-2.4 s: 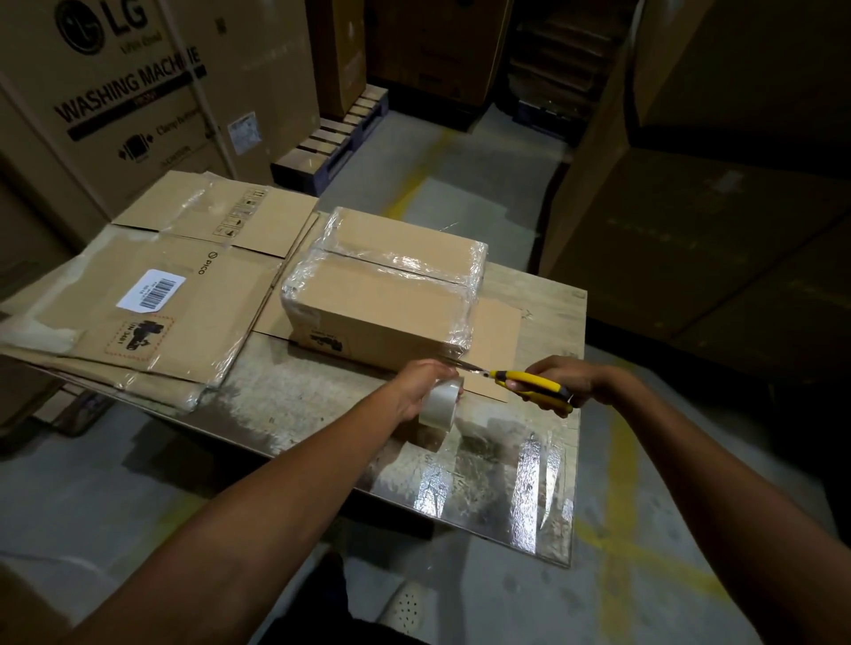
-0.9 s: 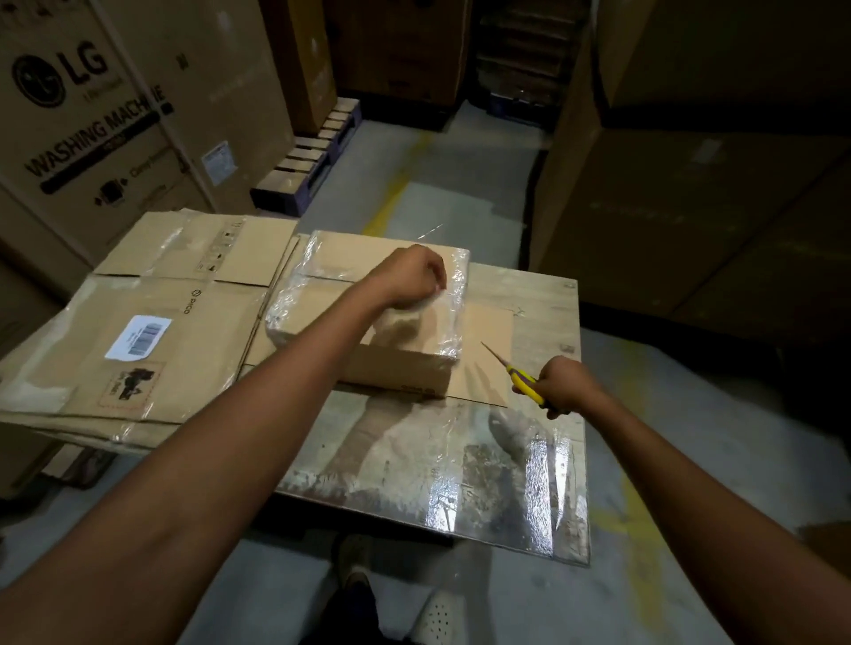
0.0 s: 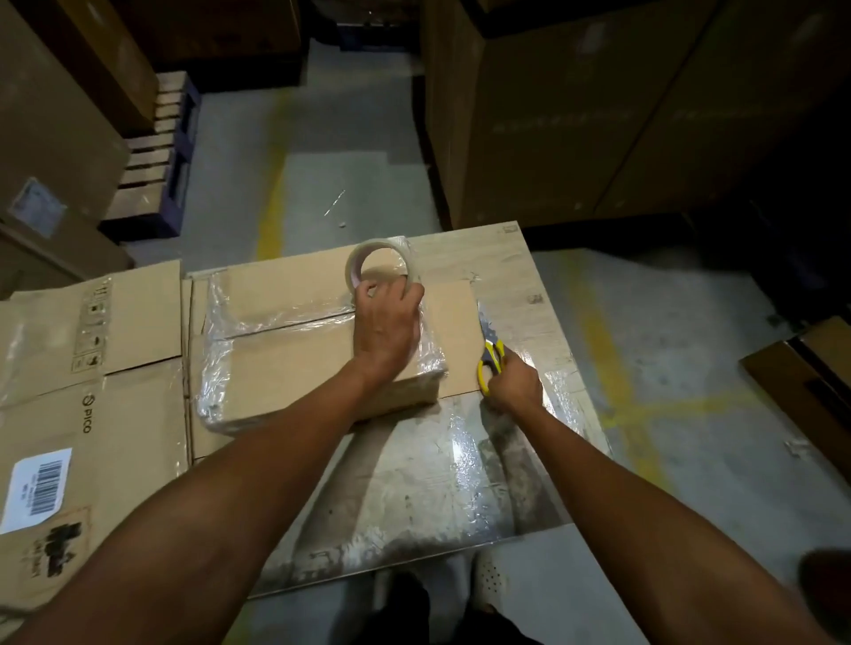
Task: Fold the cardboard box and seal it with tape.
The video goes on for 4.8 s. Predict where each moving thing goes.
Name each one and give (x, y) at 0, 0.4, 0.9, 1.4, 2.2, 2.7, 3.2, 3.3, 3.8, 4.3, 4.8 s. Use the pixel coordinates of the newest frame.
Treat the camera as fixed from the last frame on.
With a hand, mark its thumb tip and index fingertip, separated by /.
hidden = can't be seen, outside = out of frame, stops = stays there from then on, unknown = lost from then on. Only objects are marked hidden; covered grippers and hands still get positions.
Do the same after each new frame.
roll of clear tape: (380, 269) (375, 270) (375, 272) (372, 276) (362, 276) (333, 262) (347, 262) (354, 264) (434, 230) (509, 237) (505, 264)
left hand: (404, 309)/(412, 299) (406, 306)/(410, 301) (408, 313)/(409, 305) (408, 314)/(410, 307) (403, 307)/(403, 305) (372, 265)/(383, 275) (343, 242)/(360, 260) (352, 236)/(363, 260) (429, 208)/(432, 208) (470, 229)/(470, 216) (417, 248)/(394, 230)
right hand: (488, 370)/(492, 367) (447, 316)/(435, 322) (434, 336)/(424, 325) (432, 321)/(436, 310) (405, 324)/(424, 295) (406, 279)/(403, 261) (368, 258)/(359, 252) (371, 251)/(369, 255) (441, 192)/(443, 210) (496, 249)/(498, 258) (507, 298)/(503, 292)

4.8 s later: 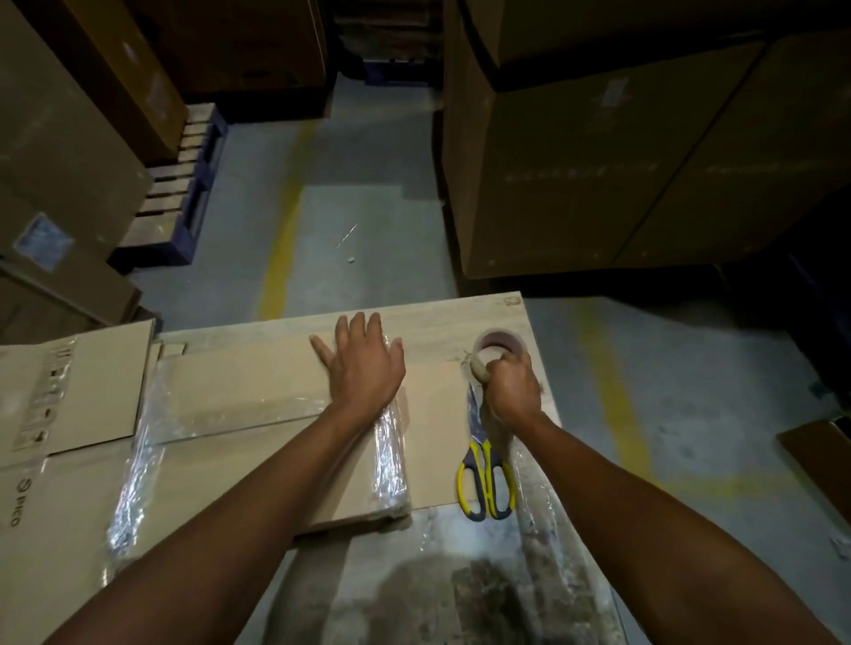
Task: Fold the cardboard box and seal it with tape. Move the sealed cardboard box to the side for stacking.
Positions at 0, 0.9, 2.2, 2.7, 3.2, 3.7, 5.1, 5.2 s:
taped brown cardboard box: (266, 432) (259, 437) (101, 377) (223, 457) (215, 491) (235, 467) (226, 462) (225, 452)
roll of clear tape: (497, 355) (468, 380) stops
left hand: (393, 339)/(371, 314) (150, 411)/(118, 373) outside (36, 479)/(45, 493) outside outside/(11, 441) (24, 444)/(45, 388) (44, 441)/(62, 382)
right hand: (500, 390)/(497, 381) (316, 396)/(362, 404) (255, 404)/(219, 418) (344, 473)/(320, 489) (337, 537)/(319, 525) (158, 464)/(194, 453) (181, 415)/(167, 343) (188, 405)/(177, 331)

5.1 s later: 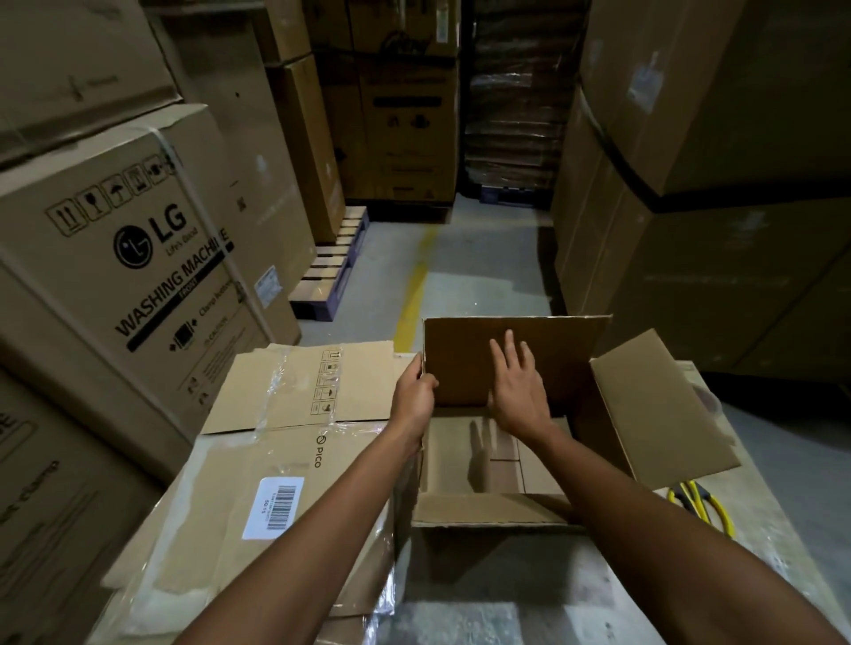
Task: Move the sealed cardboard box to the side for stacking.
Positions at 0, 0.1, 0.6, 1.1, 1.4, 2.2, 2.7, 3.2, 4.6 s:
taped brown cardboard box: (519, 432) (517, 425) (520, 455) (522, 446) (533, 444) (516, 465) (505, 441) (510, 436) (330, 474)
left hand: (432, 380)/(437, 350) (446, 380)/(443, 350) (482, 436)/(475, 408) (519, 418)/(518, 345) (524, 422)/(502, 340) (481, 428)/(459, 397) (444, 416)/(448, 407) (448, 417)/(432, 409) (195, 513)/(130, 503)
right hand: (492, 391)/(497, 338) (495, 386)/(503, 332) (510, 427)/(504, 403) (604, 422)/(632, 378) (660, 459)/(730, 431) (531, 476)/(544, 468) (519, 512)/(509, 478) (499, 438)/(519, 408) (387, 393)/(395, 365)

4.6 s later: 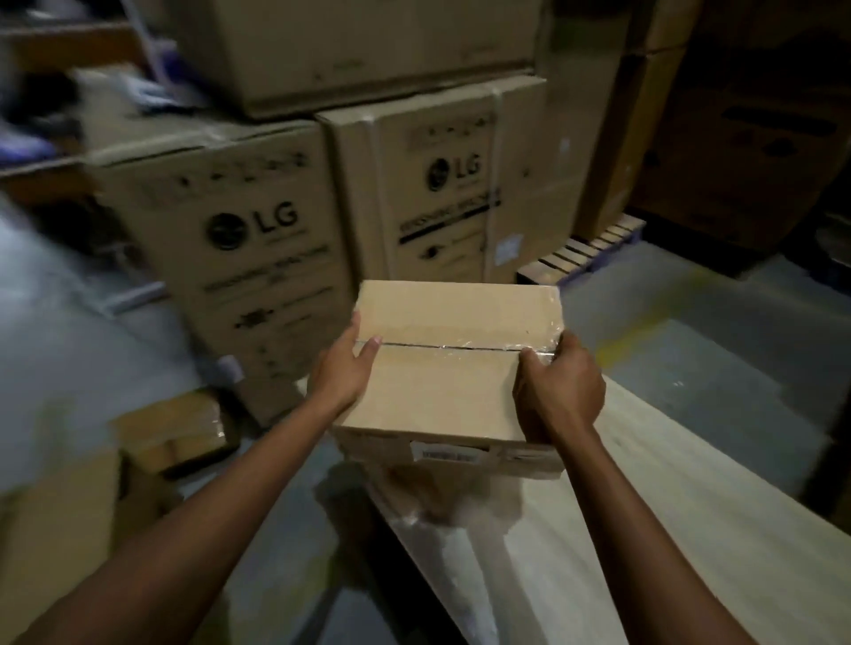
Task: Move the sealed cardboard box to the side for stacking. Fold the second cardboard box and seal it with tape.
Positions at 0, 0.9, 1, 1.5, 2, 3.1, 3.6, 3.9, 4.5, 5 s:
taped brown cardboard box: (455, 372) outside outside outside outside hidden hidden hidden hidden hidden
brown PICO cardboard box with torn flap: (431, 380) (431, 380) (431, 380) (431, 380) (431, 380) (431, 380) (431, 380) (428, 373) (419, 362) (431, 364)
left hand: (376, 334)/(353, 308) outside outside outside outside (318, 364)/(328, 336) (430, 411)/(445, 385) (431, 421)/(446, 396) (416, 410)/(426, 392) (447, 368)/(463, 352)
right hand: (529, 346)/(551, 335) outside outside (5, 490)/(33, 455) outside/(20, 456) (363, 441)/(409, 416) (441, 461)/(466, 462) (438, 442)/(466, 457) (425, 429)/(455, 442) (481, 393)/(497, 385)

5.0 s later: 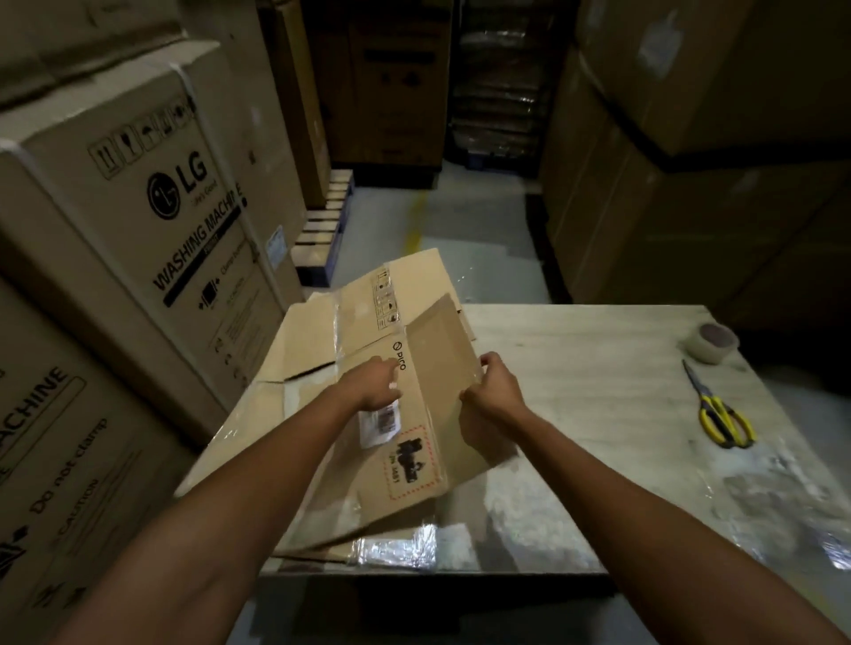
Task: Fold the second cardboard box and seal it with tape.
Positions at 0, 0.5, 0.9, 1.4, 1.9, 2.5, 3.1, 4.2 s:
brown PICO cardboard box with torn flap: (386, 399) (547, 357) (662, 261) (653, 324) (653, 328) (600, 324) (569, 327) (572, 326)
left hand: (401, 390)/(394, 364) (553, 277)/(552, 219) (627, 199)/(623, 171) (615, 264)/(601, 253) (603, 250)/(587, 244) (539, 242)/(527, 258) (533, 314)/(529, 280) (533, 315)/(519, 307)
right hand: (465, 385)/(472, 368) (659, 318)/(643, 287) (772, 238)/(747, 215) (713, 269)/(697, 291) (729, 226)/(735, 256) (714, 230)/(710, 239) (625, 301)/(611, 277) (668, 342)/(621, 323)

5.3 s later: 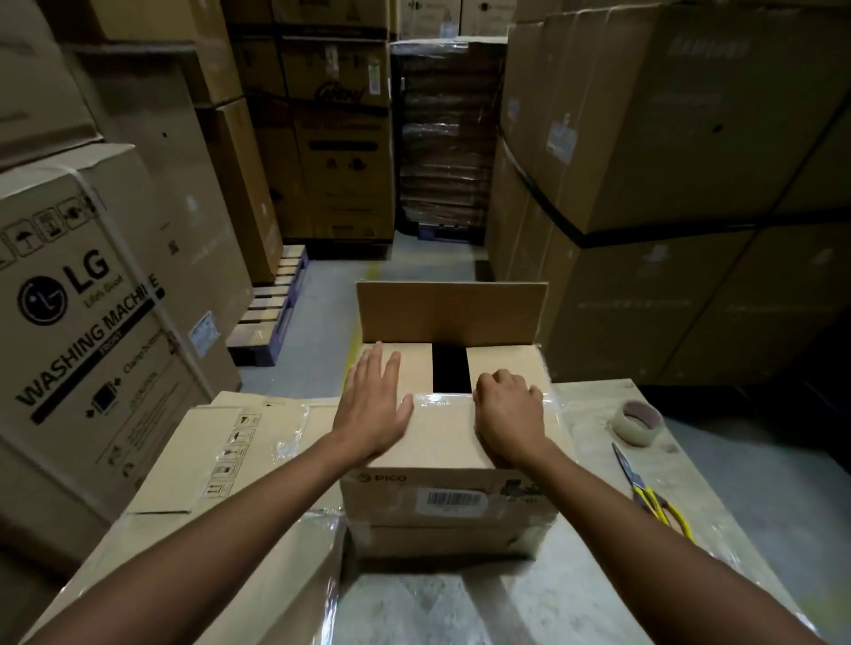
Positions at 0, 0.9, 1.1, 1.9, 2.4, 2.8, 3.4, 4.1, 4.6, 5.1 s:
brown PICO cardboard box with torn flap: (449, 432) (456, 442) (457, 440) (457, 436) (474, 463) (476, 472) (471, 463) (472, 455) stops
roll of clear tape: (637, 423) (637, 423) (637, 423) (637, 423) (637, 423) (637, 423) (637, 423) (637, 423) (634, 427) (580, 423)
left hand: (411, 389)/(395, 346) (438, 349)/(438, 347) (442, 386)/(437, 373) (429, 363)/(405, 338) (451, 445)/(422, 414) (458, 460)/(425, 433) (493, 426)/(480, 406) (525, 413)/(504, 399) (515, 406)/(492, 395) (516, 405)/(493, 386)
right hand: (483, 392)/(480, 391) (477, 385)/(479, 389) (480, 386)/(480, 388) (454, 429)/(464, 405) (491, 447)/(514, 423) (494, 454)/(507, 424) (504, 446)/(515, 420) (610, 444)/(613, 435) (630, 453)/(629, 450) (591, 415)/(588, 390)

